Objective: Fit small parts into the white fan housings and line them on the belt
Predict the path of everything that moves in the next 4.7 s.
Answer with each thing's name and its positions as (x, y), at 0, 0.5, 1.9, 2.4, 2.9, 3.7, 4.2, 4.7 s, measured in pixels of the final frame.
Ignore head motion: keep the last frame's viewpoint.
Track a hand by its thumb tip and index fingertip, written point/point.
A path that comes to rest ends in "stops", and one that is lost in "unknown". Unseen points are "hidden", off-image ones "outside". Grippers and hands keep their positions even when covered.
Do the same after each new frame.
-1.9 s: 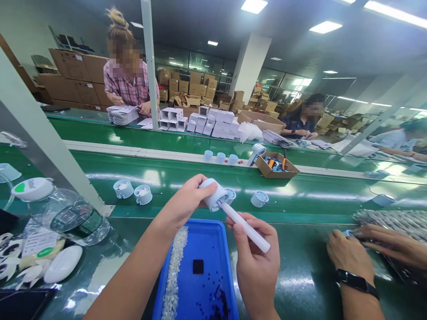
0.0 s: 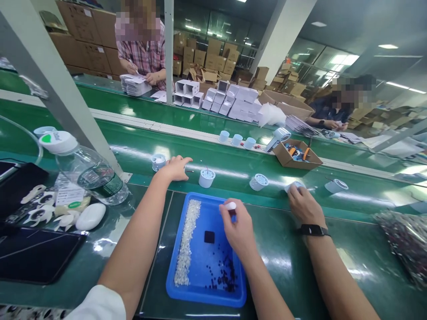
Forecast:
white pen-shaped screwdriver: (229, 206) (241, 216) (234, 230) (219, 231) (261, 198) (247, 207) (239, 190) (251, 255)
white fan housing: hidden hidden (198, 157) (203, 156) (231, 160) (252, 180) (232, 153) (208, 171)
left hand: (187, 177)/(192, 161) (206, 186)/(201, 169) (206, 162)/(201, 147) (212, 147)/(208, 151) (233, 151)/(227, 158) (244, 153)/(230, 176) (231, 152)/(216, 149) (206, 179)/(210, 171)
right hand: (223, 206)/(225, 210) (237, 212)/(236, 216) (232, 228)/(230, 227) (218, 230)/(217, 229) (258, 197)/(264, 194) (247, 202)/(235, 218) (246, 197)/(236, 195) (246, 247)/(243, 250)

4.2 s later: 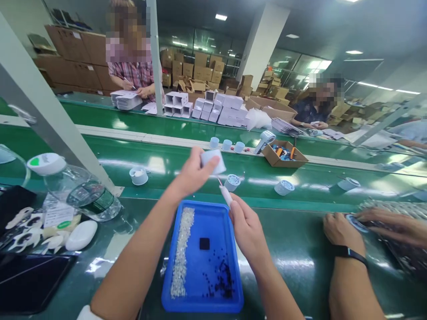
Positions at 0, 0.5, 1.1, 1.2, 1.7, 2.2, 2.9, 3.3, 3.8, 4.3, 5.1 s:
white pen-shaped screwdriver: (226, 195) (244, 257) (235, 266) (236, 265) (229, 256) (244, 211) (246, 203) (236, 235) (217, 232) (210, 258) (217, 271)
white fan housing: (213, 162) (200, 180) (214, 187) stops
white fan housing: (183, 178) (183, 178) (196, 164) (193, 162) (189, 164) (211, 166) (221, 167) (239, 196) (167, 163) (160, 175) (178, 181)
white fan housing: (139, 175) (139, 175) (139, 175) (139, 175) (139, 175) (139, 175) (139, 175) (139, 175) (139, 175) (139, 175) (199, 163)
left hand: (216, 160)/(203, 158) (199, 187)/(202, 179) (194, 152)/(192, 156) (191, 149)/(189, 153) (194, 150)/(189, 152) (215, 153)/(211, 162) (229, 161)/(218, 167) (246, 176)/(229, 196) (176, 169)/(171, 160) (176, 183)/(183, 171) (204, 162)/(201, 161)
right hand: (233, 201)/(225, 200) (238, 250)/(236, 253) (230, 262)/(229, 265) (230, 263)/(229, 265) (221, 252)/(220, 251) (243, 217)/(241, 205) (242, 205)/(239, 195) (243, 220)/(232, 244) (214, 232)/(215, 231) (214, 258)/(205, 255) (219, 272)/(212, 270)

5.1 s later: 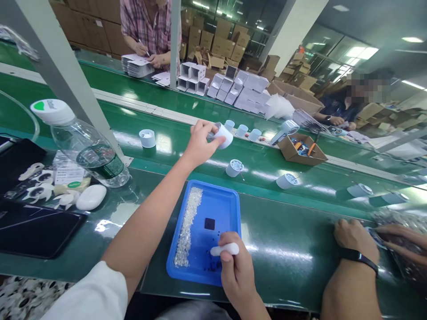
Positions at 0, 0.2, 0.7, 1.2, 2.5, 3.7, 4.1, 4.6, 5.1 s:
white pen-shaped screwdriver: (225, 250) (224, 250) (223, 247) (256, 214) (267, 200) (219, 204) (223, 206) (220, 205) (240, 227)
white fan housing: (219, 159) (245, 164) stops
white fan housing: (223, 136) (220, 131) (212, 129) (229, 136) (280, 158) (211, 160) stops
white fan housing: (147, 138) (147, 138) (147, 138) (147, 138) (147, 138) (185, 148) (181, 148) (184, 132) (192, 126)
left hand: (221, 140)/(218, 139) (220, 126)/(215, 129) (218, 119)/(208, 123) (233, 122)/(227, 131) (286, 136)/(270, 150) (185, 153)/(189, 147) (183, 146)/(178, 146) (184, 127)/(177, 130) (193, 111)/(186, 117)
right hand: (227, 251)/(218, 247) (225, 251)/(217, 247) (224, 248)/(217, 246) (259, 216)/(254, 205) (274, 204)/(240, 196) (221, 203)/(215, 201) (222, 204)/(218, 203) (221, 205)/(217, 205) (240, 227)/(235, 224)

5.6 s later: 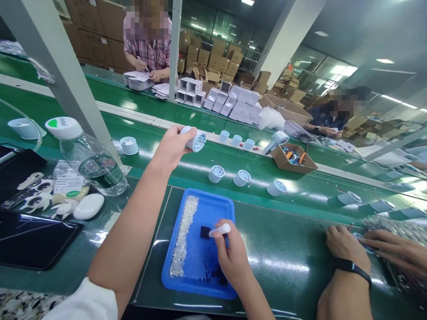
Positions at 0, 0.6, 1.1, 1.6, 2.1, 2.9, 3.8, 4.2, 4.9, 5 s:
white pen-shaped screwdriver: (220, 230) (264, 197) (270, 208) (249, 217) (250, 197) (209, 240) (231, 244) (227, 248) (234, 223) (252, 212)
white fan housing: (194, 139) (233, 156) (238, 166) (258, 189) (248, 166) (219, 174) stops
white fan housing: (129, 145) (129, 145) (129, 145) (129, 145) (129, 145) (129, 145) (173, 156) (186, 147) (205, 143) (225, 137)
left hand: (197, 128)/(191, 132) (242, 150)/(231, 154) (248, 155)/(232, 162) (261, 157)/(241, 181) (256, 159)/(248, 161) (202, 155)/(201, 151) (172, 150)/(169, 149) (184, 133)/(178, 135) (202, 135)/(202, 138) (213, 139)/(211, 142)
right hand: (220, 231)/(216, 229) (261, 200)/(267, 196) (267, 209)/(271, 202) (251, 218)/(232, 207) (255, 203)/(239, 199) (209, 239)/(205, 235) (230, 241)/(227, 239) (225, 247)/(222, 244) (230, 219)/(229, 215) (248, 210)/(250, 205)

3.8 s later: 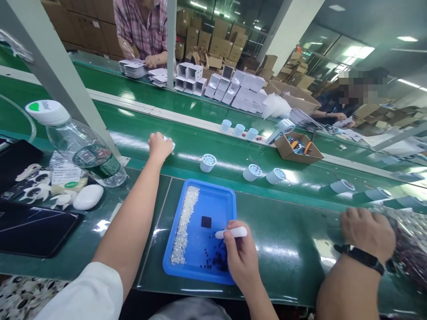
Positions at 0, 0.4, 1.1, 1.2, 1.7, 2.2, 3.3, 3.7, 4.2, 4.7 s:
white pen-shaped screwdriver: (232, 233) (227, 237) (235, 212) (253, 201) (266, 182) (263, 182) (239, 193) (235, 201) (216, 205) (215, 206)
white fan housing: (169, 144) (181, 130) (200, 126) (215, 125) (249, 126) (253, 135) (205, 148) (242, 166) stops
white fan housing: hidden hidden hidden hidden hidden hidden (113, 138) (113, 138) (113, 138) (165, 140)
left hand: (170, 140)/(167, 138) (182, 120)/(175, 122) (201, 121)/(200, 125) (212, 125)/(211, 129) (234, 129)/(225, 137) (245, 133)/(233, 139) (210, 158)/(204, 148) (191, 140)/(189, 137) (153, 145)/(141, 144) (169, 142)/(167, 146)
right hand: (230, 230)/(227, 228) (225, 236)/(222, 233) (230, 208)/(230, 205) (250, 199)/(252, 194) (263, 182)/(273, 182) (257, 179)/(261, 180) (244, 197)/(232, 192) (234, 200)/(231, 199) (218, 202)/(212, 202) (217, 206)/(213, 203)

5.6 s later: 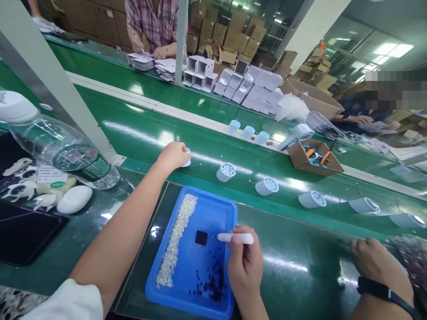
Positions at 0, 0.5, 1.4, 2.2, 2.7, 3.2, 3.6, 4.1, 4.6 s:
white pen-shaped screwdriver: (236, 238) (231, 235) (227, 246) (264, 205) (264, 204) (251, 209) (244, 212) (232, 233) (243, 246)
white fan housing: (185, 158) (189, 159) (195, 150) (229, 155) (237, 163) (255, 186) (234, 165) (213, 169) (217, 172)
left hand: (188, 156)/(185, 156) (192, 156)/(188, 157) (195, 139)/(190, 144) (238, 141)/(231, 150) (250, 153)/(234, 159) (260, 148)/(233, 172) (243, 170)/(229, 156) (220, 164)/(218, 157) (197, 145)/(190, 155)
right hand: (236, 236)/(231, 232) (234, 233)/(229, 231) (225, 243)/(223, 246) (265, 209)/(267, 201) (263, 206)/(261, 197) unknown

